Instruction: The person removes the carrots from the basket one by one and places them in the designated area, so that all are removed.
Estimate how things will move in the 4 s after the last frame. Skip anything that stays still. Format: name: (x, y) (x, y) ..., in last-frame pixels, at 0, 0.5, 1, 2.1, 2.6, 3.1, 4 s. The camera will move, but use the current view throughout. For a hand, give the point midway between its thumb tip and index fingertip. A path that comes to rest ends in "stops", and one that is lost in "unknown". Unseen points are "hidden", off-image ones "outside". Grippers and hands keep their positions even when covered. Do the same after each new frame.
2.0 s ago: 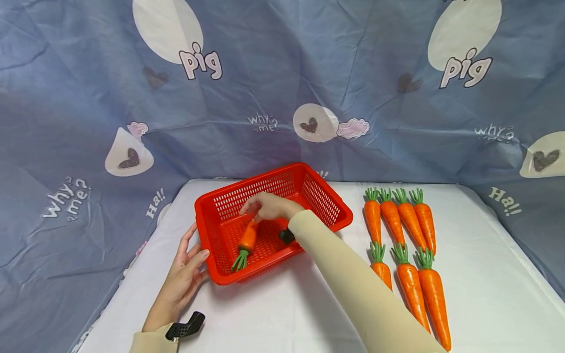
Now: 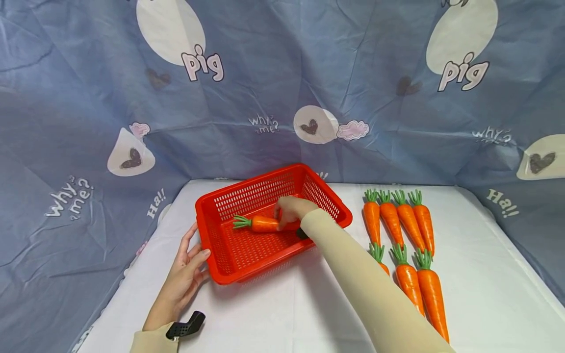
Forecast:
orange toy carrot with green top: (272, 225) (275, 224) (274, 224) (281, 208) (284, 205) (291, 201) (306, 205)
right hand: (270, 227) (270, 225) (270, 225) (276, 211) (280, 209) (286, 206) (302, 210)

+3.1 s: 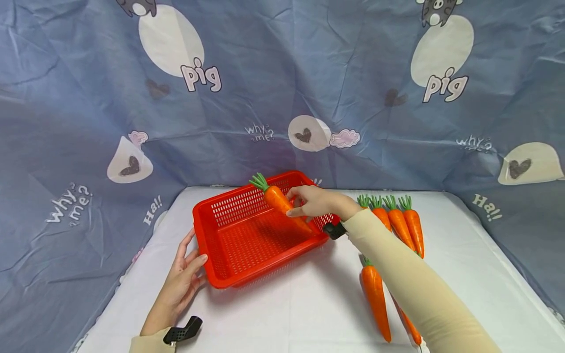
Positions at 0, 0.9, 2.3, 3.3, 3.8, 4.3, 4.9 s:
orange toy carrot with green top: (286, 206) (300, 210) (339, 217) (386, 230) (410, 246) (429, 260) (436, 269)
right hand: (282, 210) (297, 214) (337, 223) (385, 235) (408, 248) (424, 263) (432, 272)

